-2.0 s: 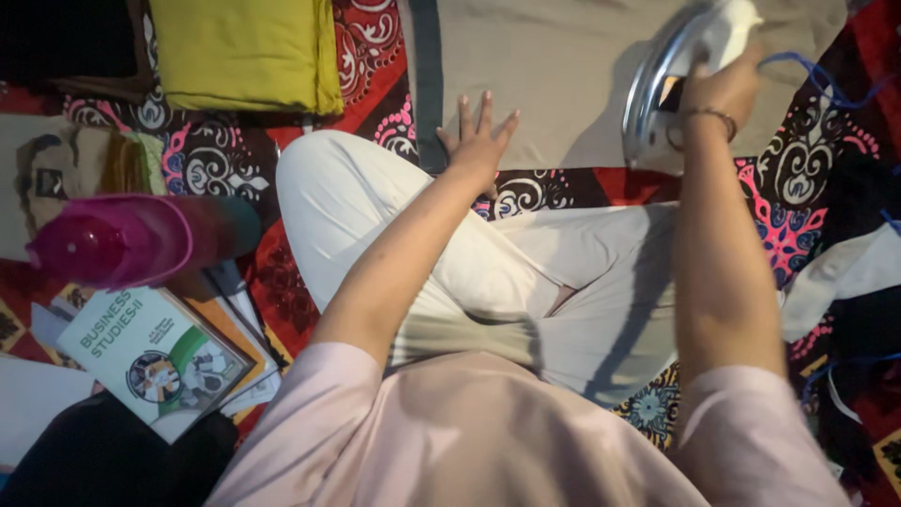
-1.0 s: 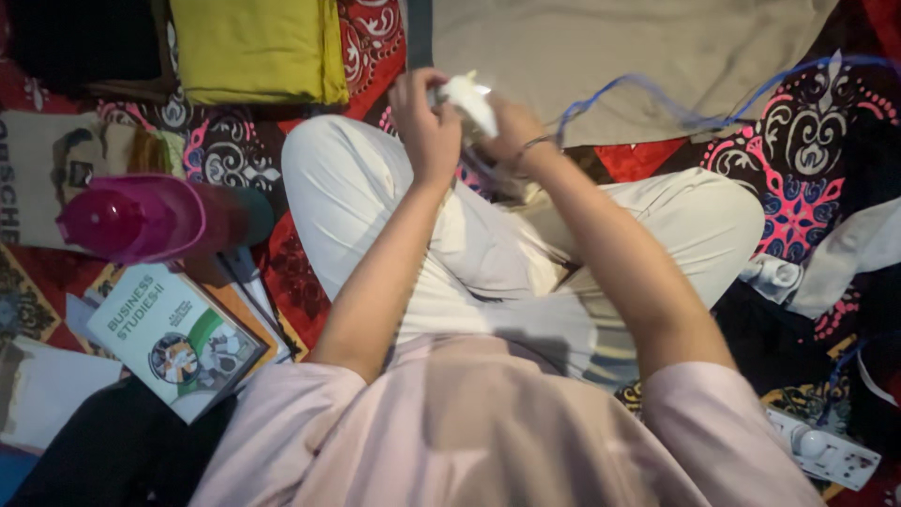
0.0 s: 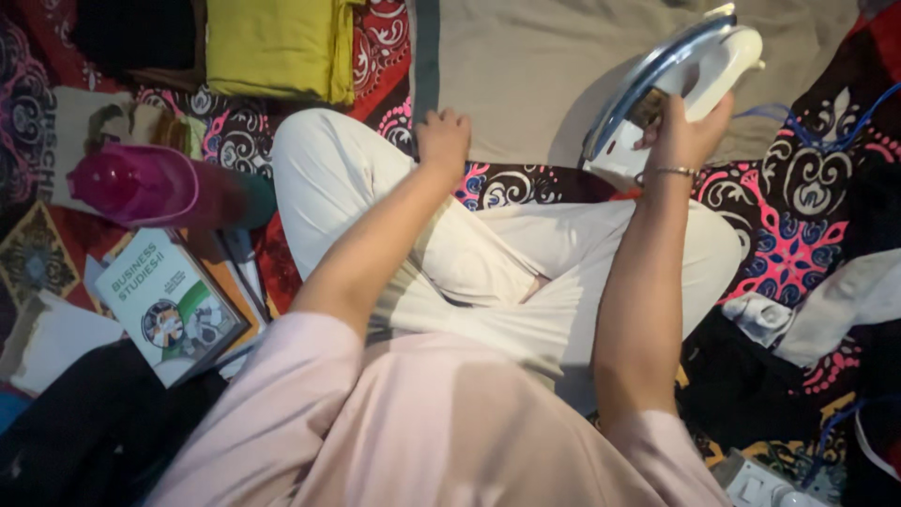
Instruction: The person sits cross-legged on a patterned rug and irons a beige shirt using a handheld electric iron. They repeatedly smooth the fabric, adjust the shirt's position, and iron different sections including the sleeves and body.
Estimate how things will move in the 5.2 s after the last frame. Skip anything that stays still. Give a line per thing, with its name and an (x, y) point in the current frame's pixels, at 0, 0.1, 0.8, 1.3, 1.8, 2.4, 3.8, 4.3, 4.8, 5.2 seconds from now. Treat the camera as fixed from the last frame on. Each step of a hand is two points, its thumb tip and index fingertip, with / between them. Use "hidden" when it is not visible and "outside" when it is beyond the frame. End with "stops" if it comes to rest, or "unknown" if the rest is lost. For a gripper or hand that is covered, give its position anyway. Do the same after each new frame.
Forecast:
white and chrome electric iron: (673, 93) (673, 94) (649, 92) (639, 87) (744, 66) (736, 66) (425, 51) (543, 20) (684, 107) (788, 188)
beige shirt with dark trim: (598, 63) (598, 63) (587, 62) (588, 56) (557, 75) (546, 88) (574, 59) stops
left hand: (458, 142)/(461, 130) (459, 142)/(461, 129) (446, 132)/(451, 131) (462, 136)/(463, 135) (575, 186)/(581, 169) (588, 194)/(584, 186) (423, 53)/(417, 40) (484, 165)/(479, 127) (488, 162)/(488, 132) (733, 277)/(766, 242)
right hand: (671, 98)/(703, 81) (671, 97)/(704, 78) (660, 103)/(689, 84) (651, 103)/(679, 78) (738, 93)/(804, 69) (725, 90)/(787, 68) (471, 89)/(478, 59) (574, 21)/outside (696, 130)/(714, 108) (763, 218)/(788, 208)

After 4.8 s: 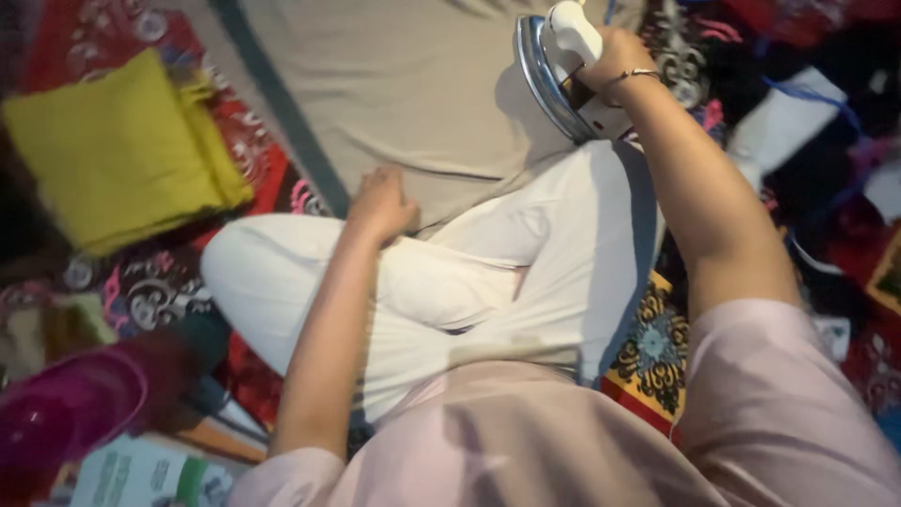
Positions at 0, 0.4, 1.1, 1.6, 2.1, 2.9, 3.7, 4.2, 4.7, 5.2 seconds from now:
white and chrome electric iron: (566, 70) (691, 98) (752, 86) (705, 90) stops
beige shirt with dark trim: (422, 92) (422, 92) (422, 92) (485, 86) (463, 74) (471, 79) (476, 72) (463, 87) (484, 12) (525, 122)
left hand: (409, 200)/(393, 170) (686, 203)/(698, 159) (692, 194)/(707, 152) (437, 184)/(437, 171) (525, 225)/(533, 204) (443, 186)/(449, 176) (447, 165)/(418, 143) (324, 244)/(297, 173) (306, 145)/(270, 88) (382, 185)/(355, 139)
right hand: (580, 76)/(585, 48) (674, 125)/(688, 105) (694, 130)/(709, 122) (513, 152)/(517, 137) (479, 108)/(478, 99) (486, 105)/(487, 97) (474, 134)/(454, 165) (615, 113)/(588, 94) outside (654, 85)/(647, 53)

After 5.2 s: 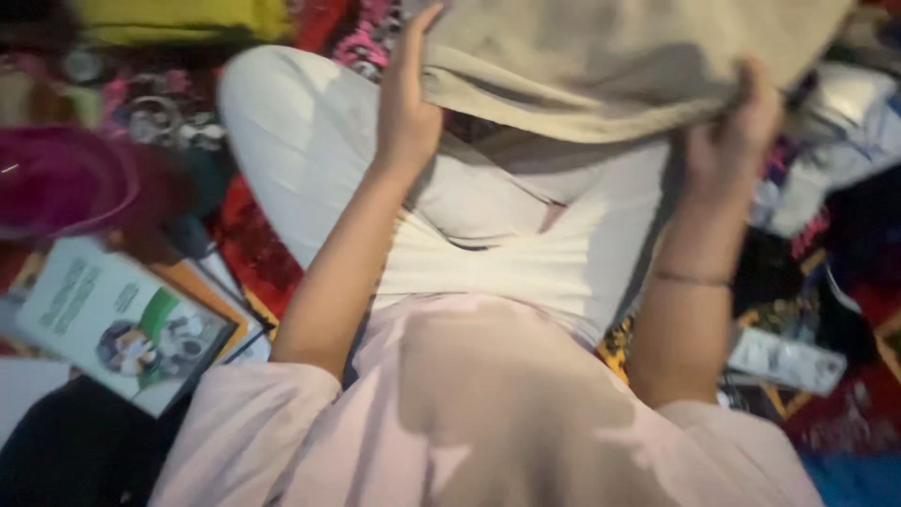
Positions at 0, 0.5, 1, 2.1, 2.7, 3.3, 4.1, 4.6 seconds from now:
beige shirt with dark trim: (612, 59) (597, 17) outside outside outside outside outside outside
left hand: (449, 65)/outside (450, 70)/(469, 37) (490, 113)/(476, 77) outside (405, 84)/(414, 59) (511, 114)/(505, 88) (496, 30)/(506, 43) (471, 12)/(485, 18)
right hand: (766, 59)/(771, 23) (704, 76)/(733, 88) (615, 65)/(621, 33) outside (728, 38)/outside (519, 105)/(506, 68) (629, 143)/(617, 118) (609, 164)/(601, 151)

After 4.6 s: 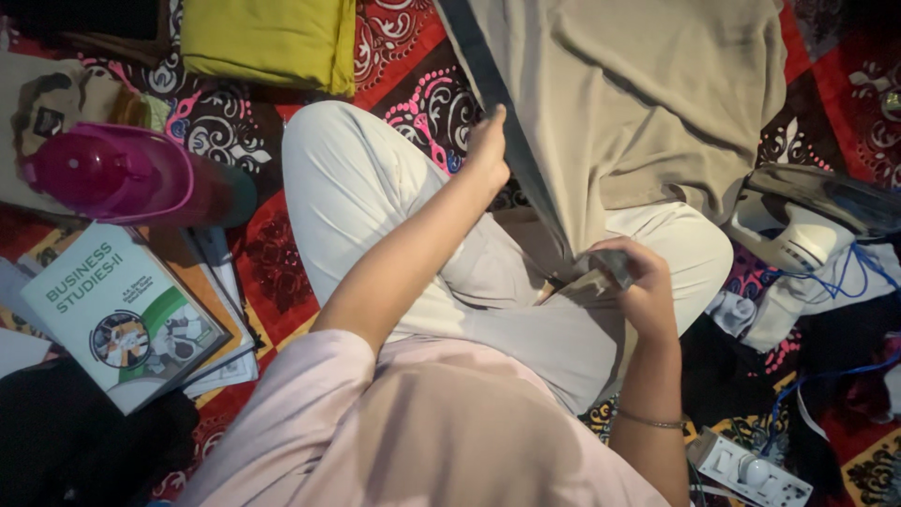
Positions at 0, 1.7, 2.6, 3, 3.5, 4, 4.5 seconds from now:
beige shirt with dark trim: (626, 106) (636, 112) (566, 154) (546, 178) (536, 103) (633, 2) (578, 87)
left hand: (501, 104)/(512, 111) (399, 87)/(425, 80) (423, 195)/(411, 160) (449, 214)/(473, 184) (436, 78)/(419, 23) outside (445, 148)/(448, 137)
right hand: (600, 270)/(596, 256) outside/(877, 111) (703, 230)/(710, 211) (667, 215)/(677, 195) (617, 113)/(662, 80) (856, 67)/(897, 68) (657, 183)/(671, 165)

